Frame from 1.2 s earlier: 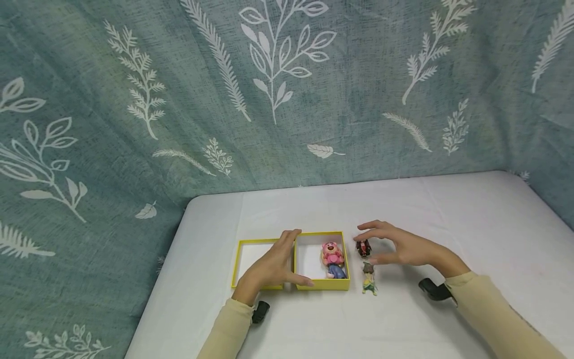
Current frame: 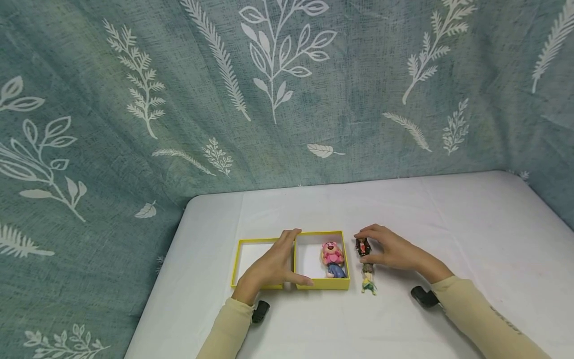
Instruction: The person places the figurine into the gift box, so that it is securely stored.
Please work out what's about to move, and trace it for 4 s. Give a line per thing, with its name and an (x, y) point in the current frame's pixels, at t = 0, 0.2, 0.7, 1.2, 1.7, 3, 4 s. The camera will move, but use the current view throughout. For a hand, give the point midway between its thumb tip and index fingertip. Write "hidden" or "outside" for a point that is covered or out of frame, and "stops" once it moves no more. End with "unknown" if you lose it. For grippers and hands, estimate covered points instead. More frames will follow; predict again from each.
dark-haired figurine in red and black: (363, 246) (363, 245) (363, 244) (363, 244) (362, 240) (335, 231) (310, 251)
right hand: (361, 246) (361, 244) (362, 241) (363, 242) (363, 239) (337, 231) (314, 250)

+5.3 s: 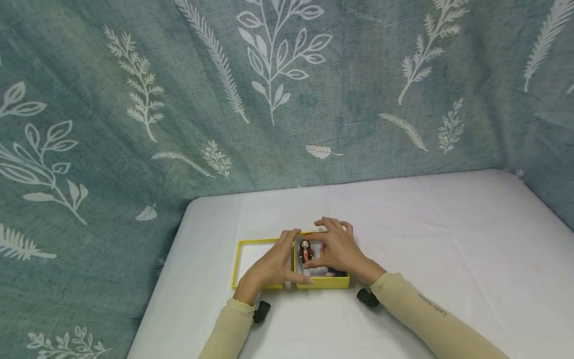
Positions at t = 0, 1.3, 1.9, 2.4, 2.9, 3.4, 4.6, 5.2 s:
right hand: (310, 251) (313, 255) (315, 256) (316, 257) (318, 258) (317, 257) (317, 252) (349, 250)

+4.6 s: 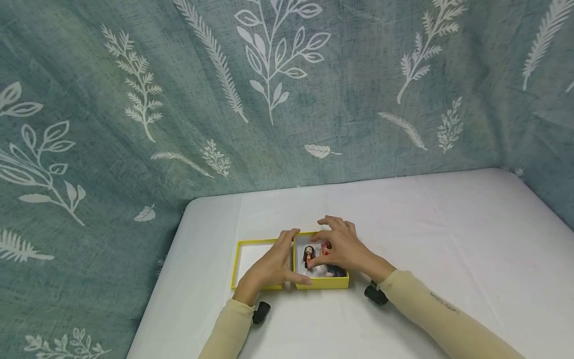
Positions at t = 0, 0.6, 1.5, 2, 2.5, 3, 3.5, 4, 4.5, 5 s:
gray-headed figurine in yellow and green: hidden (376, 276) (376, 276) (375, 276) (373, 273) (374, 274) (377, 272) (377, 273) (376, 266) (366, 260)
right hand: (317, 251) (349, 250) (374, 267) (378, 273) (374, 269) (370, 271) (376, 272) (378, 272) (375, 267) (367, 260)

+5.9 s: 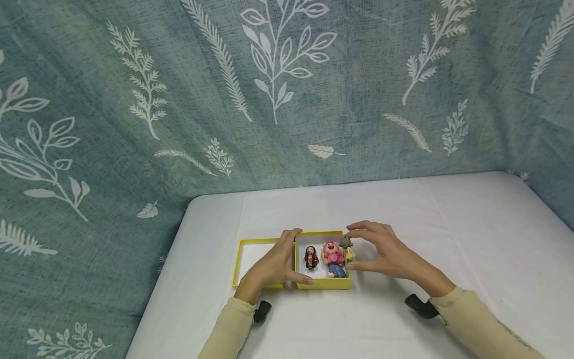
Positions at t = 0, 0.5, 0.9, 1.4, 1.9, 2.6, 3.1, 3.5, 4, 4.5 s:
gray-headed figurine in yellow and green: (348, 250) (331, 253) (326, 255) (321, 257) (311, 259) stops
right hand: (350, 249) (333, 252) (328, 254) (325, 256) (316, 259) stops

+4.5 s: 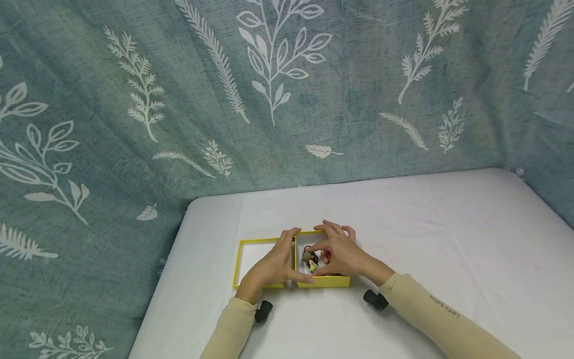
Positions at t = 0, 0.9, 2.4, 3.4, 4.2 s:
gray-headed figurine in yellow and green: (310, 261) (315, 265) (316, 272) stops
right hand: (316, 260) (320, 264) stops

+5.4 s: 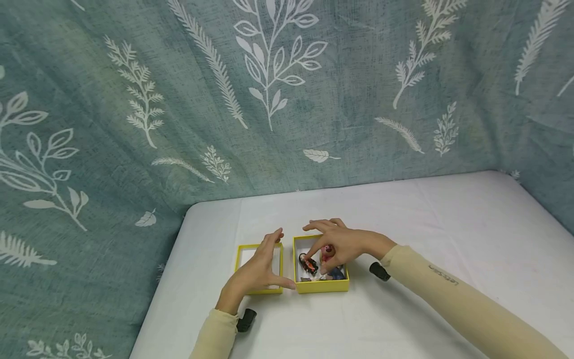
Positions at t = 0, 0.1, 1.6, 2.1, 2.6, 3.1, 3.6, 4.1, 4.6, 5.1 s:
yellow box lid with white interior: (258, 268) (258, 268) (257, 268) (258, 267) (257, 265) (254, 253) (278, 234) (305, 229) (313, 230) (313, 222)
left hand: (296, 252) (287, 253) (254, 261) (252, 262) (253, 260) (249, 249) (271, 233) (297, 228) (304, 230) (303, 226)
right hand: (319, 263) (319, 262) (280, 269) (283, 267) (281, 266) (281, 253) (306, 235) (332, 229) (337, 228) (339, 222)

